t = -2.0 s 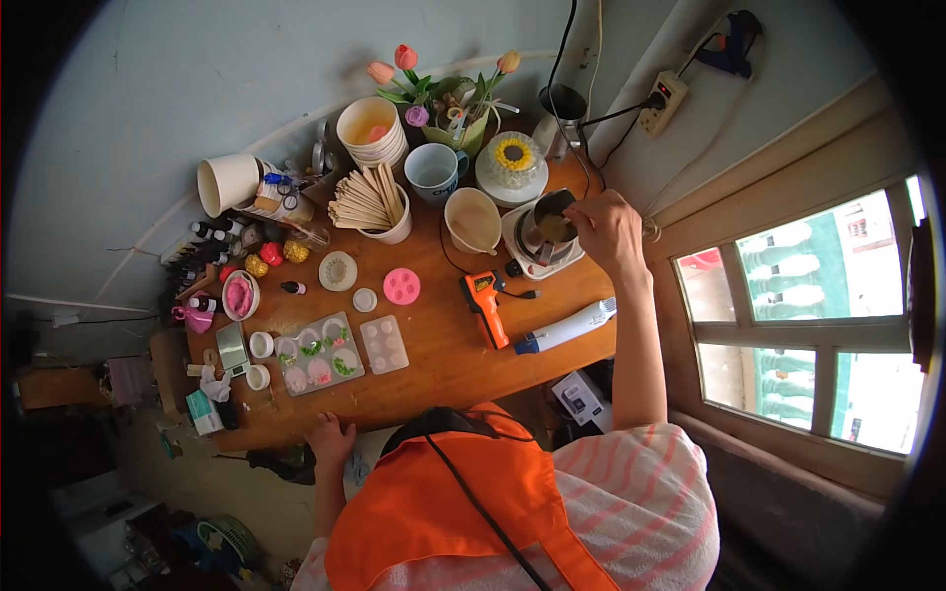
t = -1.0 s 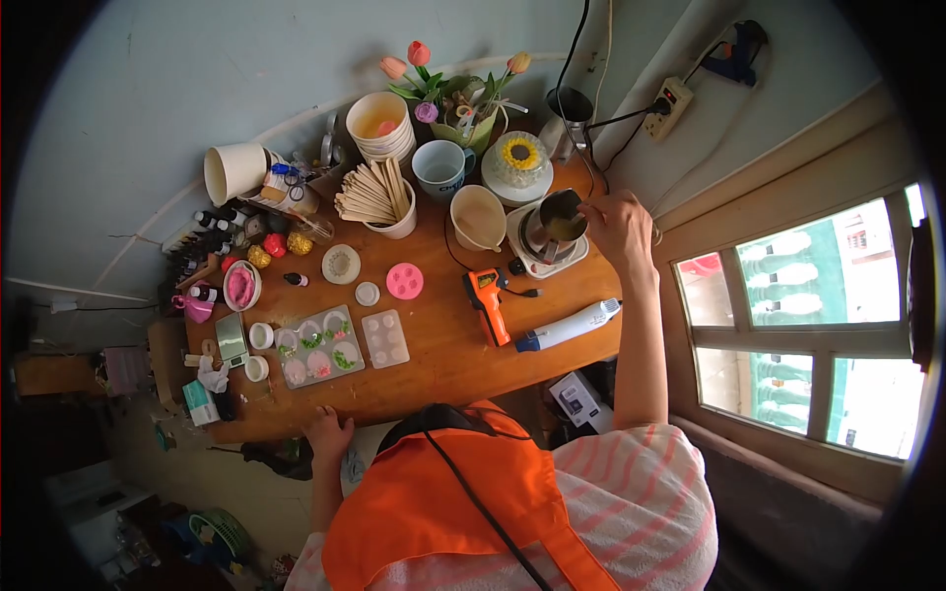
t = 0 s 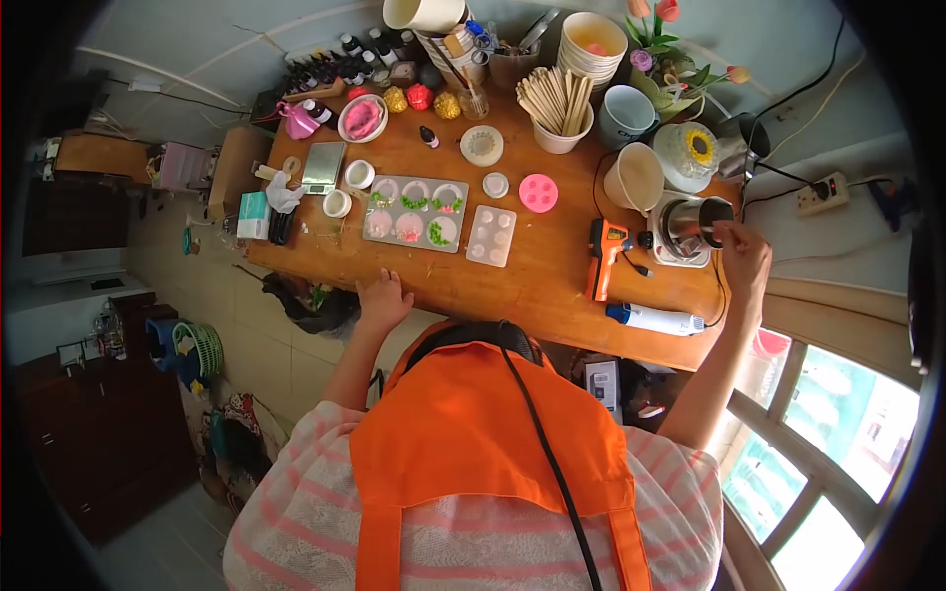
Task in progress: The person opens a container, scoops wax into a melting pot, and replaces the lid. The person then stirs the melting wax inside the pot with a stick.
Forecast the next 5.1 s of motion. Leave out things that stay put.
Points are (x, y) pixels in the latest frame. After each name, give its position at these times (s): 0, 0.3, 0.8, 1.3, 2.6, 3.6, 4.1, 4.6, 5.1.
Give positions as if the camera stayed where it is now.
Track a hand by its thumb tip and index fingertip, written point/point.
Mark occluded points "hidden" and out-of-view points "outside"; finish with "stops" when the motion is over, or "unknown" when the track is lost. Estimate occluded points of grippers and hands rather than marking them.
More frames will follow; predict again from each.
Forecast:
wooden stirring stick: (708, 229) (708, 222) (716, 237) (723, 231) (710, 233) (711, 220) (717, 235) (721, 219) (728, 227)
right hand: (722, 226)/(721, 221) (723, 223)/(723, 218) (729, 230)/(729, 226) (739, 228)/(739, 224) (726, 230)/(725, 224) (730, 220)/(730, 217) (735, 229)/(732, 225) (737, 221)/(738, 218) (744, 227)/(745, 225)

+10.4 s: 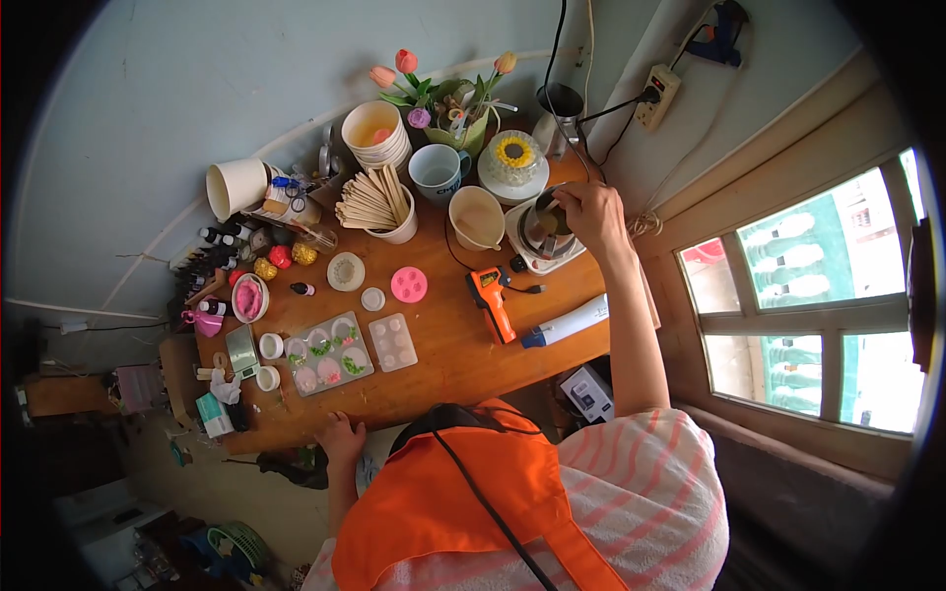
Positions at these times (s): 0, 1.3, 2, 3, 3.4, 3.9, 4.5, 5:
wooden stirring stick: (551, 205) (566, 204) (562, 199) (570, 206) (569, 204) (557, 207) (568, 217) (570, 204)
right hand: (563, 193)/(560, 192) (584, 181)/(581, 178) (581, 181)/(579, 178) (585, 184)/(583, 182) (585, 184)/(583, 181) (570, 195)/(566, 193) (576, 203)/(572, 199) (589, 193)/(590, 190)

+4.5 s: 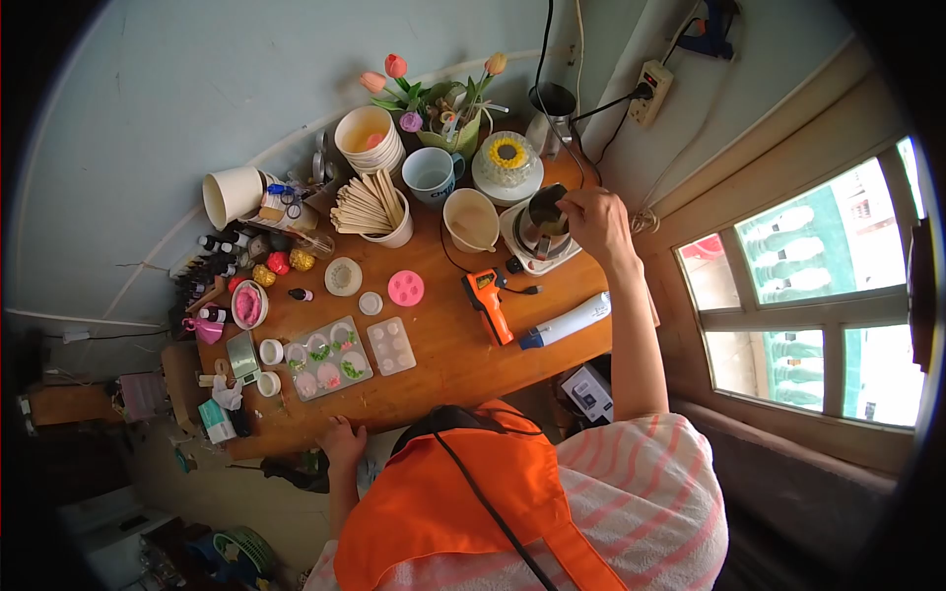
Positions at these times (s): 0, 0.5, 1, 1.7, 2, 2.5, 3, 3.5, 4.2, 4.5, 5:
right hand: (569, 203)/(565, 199) (581, 192)/(583, 189) (578, 196)/(576, 191) (571, 202)/(567, 196) (562, 204)/(561, 200) (586, 199)/(583, 193) (577, 208)/(577, 203) (573, 206)/(569, 201) (571, 196)/(571, 192) (570, 206)/(570, 203) (564, 207)/(561, 203)

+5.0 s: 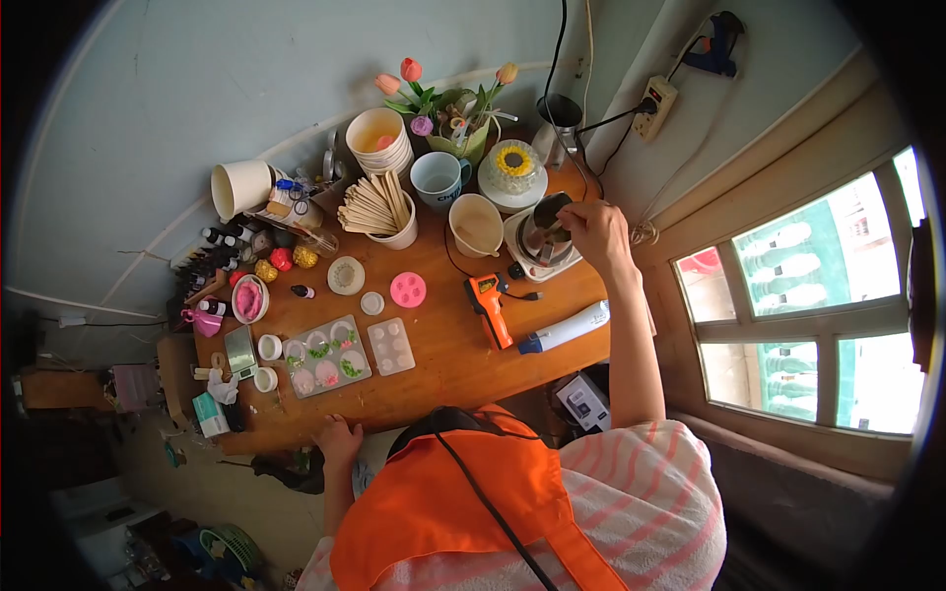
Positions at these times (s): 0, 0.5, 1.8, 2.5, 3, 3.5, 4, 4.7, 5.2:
right hand: (568, 215)/(566, 211) (579, 208)/(579, 204) (572, 214)/(573, 211) (574, 208)/(575, 205) (577, 212)/(577, 208) (570, 218)/(569, 216) (579, 209)/(579, 204) stops

